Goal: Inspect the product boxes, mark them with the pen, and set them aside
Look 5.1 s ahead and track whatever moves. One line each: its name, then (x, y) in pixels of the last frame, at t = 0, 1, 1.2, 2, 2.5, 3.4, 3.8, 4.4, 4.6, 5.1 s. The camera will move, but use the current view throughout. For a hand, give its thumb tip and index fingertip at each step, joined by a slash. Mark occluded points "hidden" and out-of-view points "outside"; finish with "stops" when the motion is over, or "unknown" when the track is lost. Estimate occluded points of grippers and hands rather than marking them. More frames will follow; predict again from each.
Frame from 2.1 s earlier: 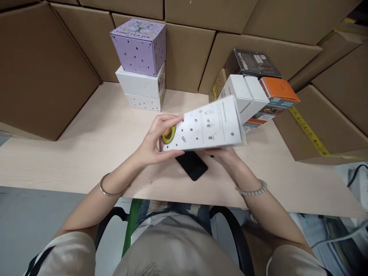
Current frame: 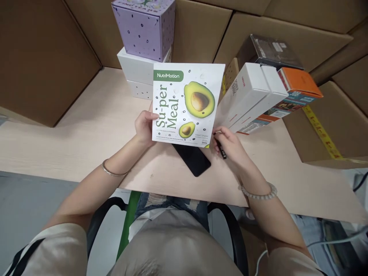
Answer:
white avocado Super Meal box: (185, 104) (203, 116) (206, 118) (204, 119) (204, 119) (193, 110) (181, 100) (183, 101) (183, 100) (180, 100)
black pen: (220, 147) (240, 162) (240, 164) (241, 160) (239, 161) (223, 163) (219, 152) (225, 147) stops
black smartphone: (193, 159) (193, 159) (193, 159) (193, 159) (193, 159) (193, 159) (193, 159) (193, 159) (187, 151) (193, 150)
right hand: (214, 135)/(211, 134) (206, 138)/(212, 139) (208, 139)/(212, 142) (207, 139)/(210, 145) (206, 139)/(209, 144) (211, 143)/(201, 143) (223, 139)/(206, 138) (193, 155)/(200, 140) (187, 167)/(192, 147) (197, 170)/(198, 139)

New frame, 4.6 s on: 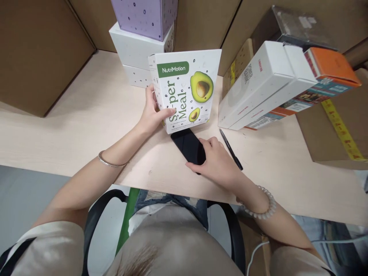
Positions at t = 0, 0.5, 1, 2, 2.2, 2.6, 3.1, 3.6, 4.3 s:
white avocado Super Meal box: (185, 89) (182, 88) (186, 88) (185, 86) (186, 87) (187, 89) (186, 89) (187, 85) (187, 79)
black pen: (231, 150) (231, 150) (231, 150) (231, 150) (231, 150) (231, 150) (231, 150) (213, 140) (182, 138)
black smartphone: (189, 147) (195, 148) (222, 126) (219, 130) (217, 130) (186, 159) (181, 160) stops
left hand: (172, 116)/(161, 87) (170, 112)/(159, 88) (177, 121)/(163, 88) (177, 117)/(163, 89) (175, 118)/(163, 89) (175, 116)/(163, 89) (176, 111)/(161, 91) (186, 120)/(161, 93) (193, 117)/(162, 90)
right hand: (187, 163)/(194, 143) (199, 168)/(201, 134) (203, 157)/(233, 121) (204, 156)/(234, 123) (202, 158)/(231, 122) (199, 172)/(186, 149) (187, 167)/(189, 148) (217, 147)/(218, 144) (186, 141)/(186, 141)

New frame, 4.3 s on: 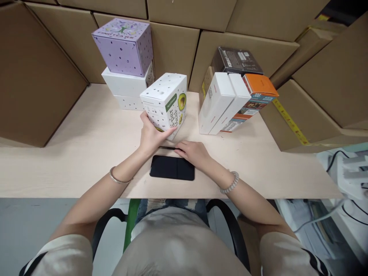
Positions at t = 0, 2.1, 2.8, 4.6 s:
white avocado Super Meal box: (166, 103) (200, 80) stops
black pen: (171, 148) (168, 151) (177, 144) (204, 151)
purple patterned tea box: (124, 47) (124, 47) (124, 47) (182, 134)
left hand: (177, 130)/(149, 112) (193, 107)/(192, 85) (154, 77)/(104, 43) (162, 159)/(157, 113)
right hand: (175, 150)/(176, 150) (177, 153)/(174, 152) (187, 146)/(182, 146) (204, 122)/(197, 138)

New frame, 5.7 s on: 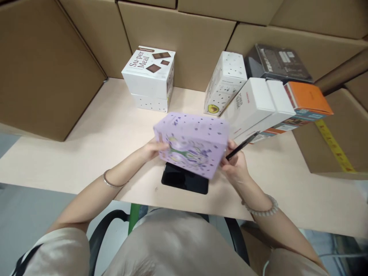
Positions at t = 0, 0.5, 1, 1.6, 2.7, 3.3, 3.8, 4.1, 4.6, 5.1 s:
black pen: hidden (226, 146) (230, 158) (234, 149) (234, 173) (214, 155) (217, 156) (215, 154) (234, 167) (221, 163)
purple patterned tea box: (191, 144) (156, 108) (164, 107) (173, 106) (185, 133) (183, 132) (183, 133) (182, 133) (186, 133) (182, 124)
left hand: (166, 145)/(177, 137) (158, 124)/(182, 131) unknown

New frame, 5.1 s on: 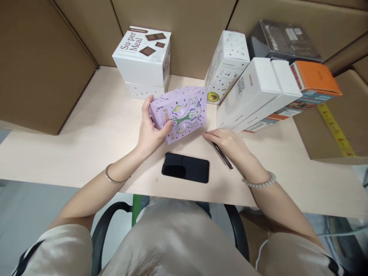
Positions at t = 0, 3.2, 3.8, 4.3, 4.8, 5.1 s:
black pen: (221, 153) hidden (222, 147) (217, 137) (216, 148) (221, 157)
black smartphone: (185, 167) (199, 147) (186, 161) (190, 163) stops
purple patterned tea box: (181, 113) (176, 106) (179, 101) (183, 99) (179, 106) (187, 110)
left hand: (173, 126)/(154, 96) (177, 126)/(154, 104) (169, 123)/(146, 104) (173, 121)/(158, 104) (172, 130)/(167, 111) (180, 137)/(178, 119)
right hand: (212, 138)/(202, 136) (203, 164)/(204, 133) (193, 173)/(187, 153) (204, 151)/(208, 149) (219, 152)/(217, 151) (205, 147)/(212, 132)

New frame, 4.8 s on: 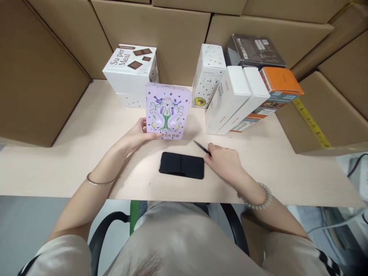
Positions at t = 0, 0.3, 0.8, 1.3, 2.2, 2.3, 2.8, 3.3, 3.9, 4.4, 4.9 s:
black pen: (204, 149) (203, 156) (203, 156) (203, 156) (203, 156) (203, 156) (188, 146) (163, 68) (175, 96) (195, 131) (196, 132)
purple patterned tea box: (167, 112) (174, 116) (226, 145) (277, 142) (262, 135) stops
white chocolate Super Meal box: (131, 67) (131, 67) (131, 67) (131, 67) (131, 67) (131, 67) (131, 67) (131, 67) (155, 81) (170, 117) (169, 118)
left hand: (162, 135)/(157, 117) (169, 141)/(168, 124) (183, 152)/(187, 138) (183, 163)/(185, 141) (179, 150)/(181, 138) (176, 145)/(178, 135) unknown
right hand: (210, 153)/(209, 152) (195, 149)/(201, 134) (210, 170)/(224, 146) (240, 162)/(284, 156) (239, 163)/(246, 170) (228, 164)/(233, 165) (204, 147)/(203, 146) (159, 78)/(156, 84) (166, 101)/(171, 104) (186, 136)/(193, 122) (185, 146)/(192, 128)

